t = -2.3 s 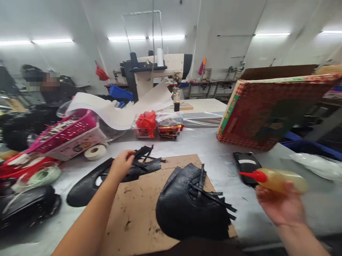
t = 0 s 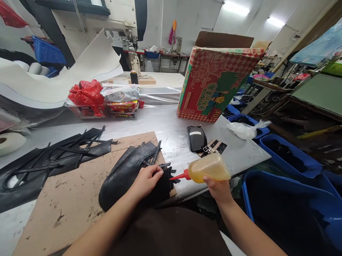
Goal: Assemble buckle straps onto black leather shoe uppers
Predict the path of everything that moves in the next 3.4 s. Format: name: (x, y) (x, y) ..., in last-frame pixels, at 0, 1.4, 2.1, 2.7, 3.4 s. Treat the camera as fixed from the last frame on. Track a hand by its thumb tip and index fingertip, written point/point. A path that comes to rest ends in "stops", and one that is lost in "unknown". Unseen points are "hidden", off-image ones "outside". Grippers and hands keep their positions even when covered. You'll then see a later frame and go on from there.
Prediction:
glue squeeze bottle with red nozzle: (207, 169) (170, 133) (168, 126) (170, 129) (178, 131)
black leather strappy shoe upper: (123, 176) (142, 185) stops
left hand: (162, 171)/(161, 177) (145, 154)/(146, 153) (147, 157)/(146, 155) stops
right hand: (201, 176)/(205, 164) (174, 132)/(168, 132) (165, 127)/(168, 124) (167, 129)/(169, 126) (176, 132)/(177, 130)

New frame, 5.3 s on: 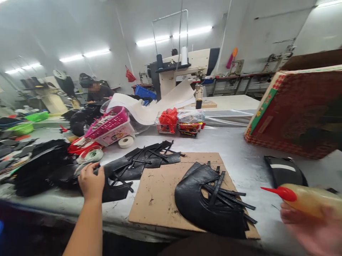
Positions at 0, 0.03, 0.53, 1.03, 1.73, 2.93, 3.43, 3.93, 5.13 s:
glue squeeze bottle with red nozzle: (310, 201) (308, 200) (334, 211) (315, 218) (309, 216) (244, 152) (241, 146) (234, 143) (288, 157)
black leather strappy shoe upper: (110, 185) (113, 185) (125, 176) stops
black leather strappy shoe upper: (200, 203) (200, 203) (189, 184) (192, 181) (194, 181) (199, 193) (201, 192) (202, 192) (200, 188)
left hand: (103, 165)/(104, 164) (115, 165)/(115, 164) (229, 218)/(230, 206) (233, 196)/(229, 201) (234, 195)/(229, 201) (206, 171)/(200, 161) (202, 165)/(202, 160) (202, 165)/(203, 160) (199, 164)/(197, 156)
right hand: (322, 200)/(306, 190) (319, 198)/(303, 189) outside/(322, 200) (304, 219)/(298, 208) (303, 219)/(297, 209) (251, 152)/(237, 151) (242, 147)/(235, 144) (233, 147)/(232, 142) (289, 159)/(276, 154)

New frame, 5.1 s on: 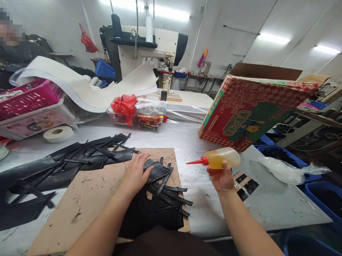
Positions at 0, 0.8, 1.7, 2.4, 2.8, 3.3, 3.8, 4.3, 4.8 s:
glue squeeze bottle with red nozzle: (221, 159) (230, 196) (233, 192) (236, 204) (227, 205) (225, 206) (227, 212) (240, 178) (187, 148)
black leather strappy shoe upper: (145, 196) (139, 210) (161, 141) stops
black leather strappy shoe upper: hidden hidden (139, 195) (136, 189) (136, 188) (136, 188) (137, 189) (141, 197) (147, 201)
left hand: (149, 167)/(150, 157) (116, 208)/(120, 198) (162, 139)/(161, 138) (172, 200)/(175, 201) (173, 198)/(173, 202) (174, 198)/(173, 202) (174, 196)/(174, 200) (161, 178)/(162, 174) (160, 177)/(155, 164)
right hand: (221, 162)/(215, 156) (239, 201)/(222, 185) (238, 196)/(228, 186) (234, 211)/(229, 193) (219, 212)/(224, 197) (219, 212)/(221, 199) (220, 221)/(224, 204) (242, 183)/(233, 173) (183, 152)/(184, 147)

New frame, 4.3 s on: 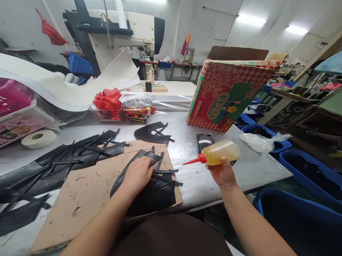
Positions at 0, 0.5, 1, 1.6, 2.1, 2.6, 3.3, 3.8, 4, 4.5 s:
glue squeeze bottle with red nozzle: (220, 153) (173, 135) (167, 136) (174, 140) (180, 141) (226, 151) (239, 162) (234, 162) (235, 162) (220, 164)
black leather strappy shoe upper: (136, 186) (143, 189) (144, 190) (143, 190) (143, 190) (142, 191) (134, 187) (135, 132) (141, 130) (141, 130)
left hand: (153, 166)/(154, 163) (153, 166)/(147, 155) (153, 166)/(148, 157) (153, 166)/(148, 156) (153, 165)/(148, 156) (132, 179)/(126, 164) (116, 190)/(115, 177) (123, 122)/(121, 116) (127, 120)/(125, 117) (161, 192)/(163, 177)
right hand: (220, 156)/(215, 151) (170, 139)/(172, 135) (163, 140)/(166, 135) (170, 143)/(174, 138) (176, 146)/(180, 137) (235, 151)/(218, 148) (252, 164)/(229, 155) (245, 162)/(226, 155) (246, 162)/(227, 155) (226, 168)/(214, 160)

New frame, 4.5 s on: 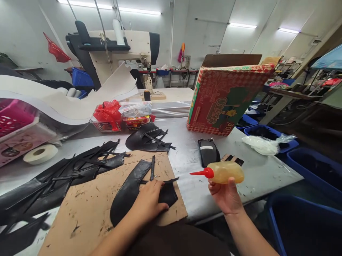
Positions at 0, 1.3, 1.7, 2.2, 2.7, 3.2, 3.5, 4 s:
glue squeeze bottle with red nozzle: (224, 173) (208, 178) (212, 185) (198, 152) (164, 154) (162, 145) (161, 146) (166, 146)
black leather strappy shoe upper: (131, 193) (132, 193) (132, 194) (141, 204) (144, 208) stops
left hand: (165, 206)/(166, 188) (166, 190)/(166, 198) (166, 189)/(167, 195) (146, 175)/(144, 167) (145, 177)/(147, 175) (146, 179)/(147, 175) stops
right hand: (231, 178)/(218, 168) (203, 185)/(205, 175) (206, 193)/(209, 178) (198, 155)/(196, 149) (168, 151)/(161, 154) (158, 149)/(161, 143) (157, 149)/(161, 143) (162, 152)/(165, 143)

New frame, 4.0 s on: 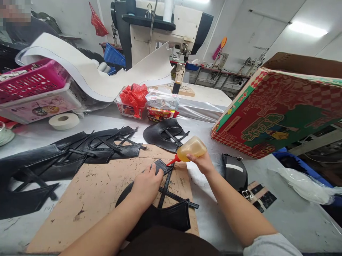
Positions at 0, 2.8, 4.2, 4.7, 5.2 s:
glue squeeze bottle with red nozzle: (191, 149) outside (316, 245) (258, 209) (261, 205)
black leather strappy shoe upper: (150, 208) (162, 130) stops
stack of black leather pieces with buckle straps: (235, 172) (235, 172) (176, 187) (171, 186) (172, 190)
left hand: (157, 177)/(159, 173) (127, 151)/(126, 142) (183, 194)/(185, 176) (167, 203)/(177, 186) (180, 207)/(168, 207)
right hand: (186, 155)/(189, 145) outside outside/(297, 227) (256, 219)/(251, 199) (267, 217)/(253, 191)

